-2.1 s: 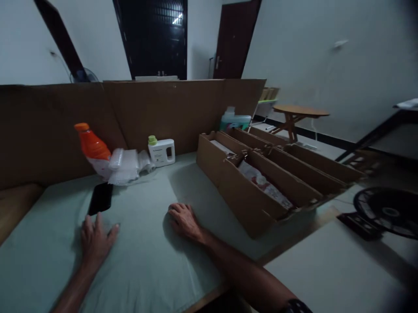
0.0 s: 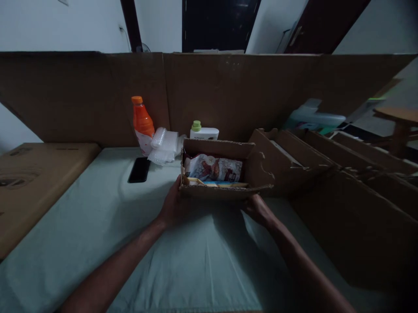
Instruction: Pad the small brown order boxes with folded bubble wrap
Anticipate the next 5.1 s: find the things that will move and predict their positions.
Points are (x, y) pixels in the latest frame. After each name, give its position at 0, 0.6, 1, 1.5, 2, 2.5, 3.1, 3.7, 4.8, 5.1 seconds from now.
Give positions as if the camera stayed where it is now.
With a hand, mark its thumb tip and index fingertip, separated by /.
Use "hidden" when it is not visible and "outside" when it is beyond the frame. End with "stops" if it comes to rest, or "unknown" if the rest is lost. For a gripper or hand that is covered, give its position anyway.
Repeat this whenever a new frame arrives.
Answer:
small brown box with snack packets: (221, 170) (212, 159) (204, 155) stops
bubble wrap strip: (163, 145) (163, 145) (163, 145) (161, 142) (138, 230) (156, 231) (186, 230) (187, 230) (186, 248) (184, 240)
left hand: (190, 197)/(187, 181) (185, 181)/(184, 168) (154, 193)/(152, 177) (144, 196)/(145, 182) (121, 185)/(119, 175) (137, 244)/(141, 225) (164, 304)/(158, 301) (165, 278)/(171, 277) (173, 311)/(168, 259) (167, 279)/(166, 250)
right hand: (232, 201)/(231, 200) (222, 184)/(224, 181) (215, 199)/(214, 201) (153, 154)/(154, 146) (159, 243)/(145, 242) (174, 226)/(180, 207) (202, 192)/(202, 177) (197, 209)/(196, 200) (196, 297)/(195, 300) (196, 280)/(196, 259)

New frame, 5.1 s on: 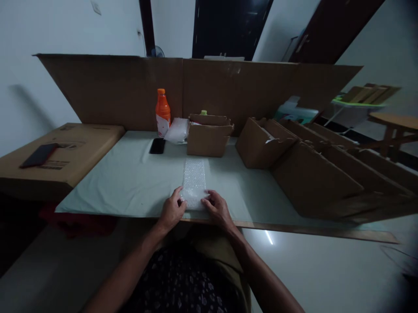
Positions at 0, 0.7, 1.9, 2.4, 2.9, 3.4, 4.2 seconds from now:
bubble wrap strip: (195, 183) (195, 186) (192, 185) (194, 188) (197, 188) (192, 197) (200, 187)
left hand: (184, 201)/(183, 188) (185, 202)/(185, 188) (186, 205)/(189, 197) (187, 203)/(190, 194) (186, 193)/(184, 186) (194, 198)/(197, 195) (190, 185)/(189, 181)
right hand: (203, 200)/(202, 194) (206, 213)/(201, 201) (201, 205)/(196, 201) (200, 204)/(195, 200) (201, 203)/(198, 199) (199, 205)/(197, 206) (211, 195)/(207, 189)

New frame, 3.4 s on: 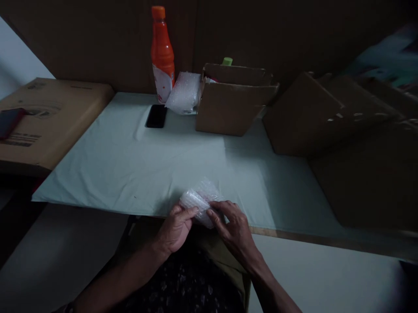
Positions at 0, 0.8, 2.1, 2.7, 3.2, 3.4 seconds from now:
small brown box with snack packets: (233, 100) (233, 100) (209, 167) (205, 159) (212, 160) (212, 160)
bubble wrap strip: (199, 203) (212, 189) (266, 144) (190, 153) (199, 160) (199, 160)
left hand: (201, 205)/(206, 198) (198, 186)/(196, 175) (161, 186)/(175, 183) (166, 180)/(177, 176) (158, 178)/(139, 148) (167, 178)/(151, 149)
right hand: (208, 211)/(206, 209) (226, 199)/(221, 190) (281, 155)/(266, 143) (210, 158)/(208, 160) (294, 146)/(288, 143) (290, 180)/(286, 171)

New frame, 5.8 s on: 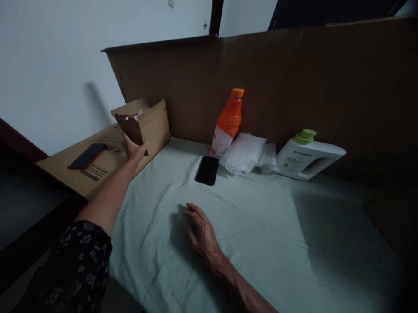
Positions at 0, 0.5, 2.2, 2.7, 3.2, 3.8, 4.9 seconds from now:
small brown box with white carton: hidden hidden outside (360, 244) (344, 231) (346, 239) (342, 238)
bubble wrap strip: (242, 153) (242, 153) (242, 153) (242, 153) (244, 179) (248, 267) outside
left hand: (149, 142)/(126, 129) (166, 164)/(161, 155) outside/(255, 251) (263, 238)/(260, 210) unknown
right hand: (190, 227)/(182, 216) (189, 226)/(181, 218) outside (353, 285)/(349, 262) (346, 284)/(341, 265) (341, 282)/(337, 260) outside

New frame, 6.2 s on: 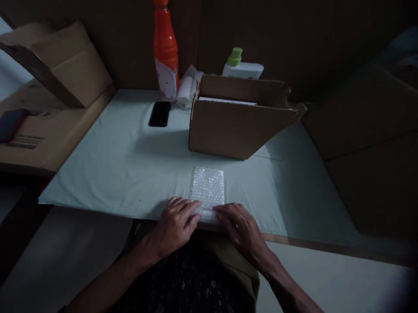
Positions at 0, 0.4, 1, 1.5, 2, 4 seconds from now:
bubble wrap strip: (208, 194) (206, 189) (206, 186) (202, 197) (234, 195) (253, 138)
left hand: (197, 212)/(202, 204) (200, 207)/(203, 197) (197, 190)/(195, 180) (202, 202)/(199, 194) (208, 177)/(203, 147) unknown
right hand: (220, 214)/(213, 211) (217, 212)/(211, 207) (217, 199)/(213, 191) (218, 209)/(217, 195) (243, 205)/(236, 201) (328, 213)/(323, 196)

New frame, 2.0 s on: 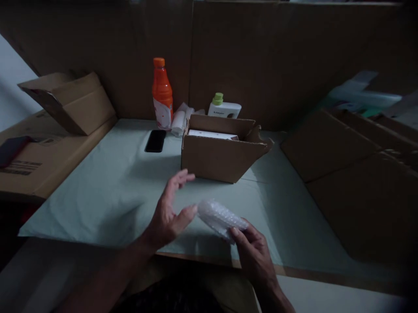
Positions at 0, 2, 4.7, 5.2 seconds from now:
small brown box with white carton: (221, 148) (221, 148) (208, 177) (234, 176)
bubble wrap strip: (221, 219) (221, 175) stops
right hand: (232, 229)/(225, 226) (300, 236)/(294, 219) (230, 219)/(232, 200) (245, 199)/(243, 197)

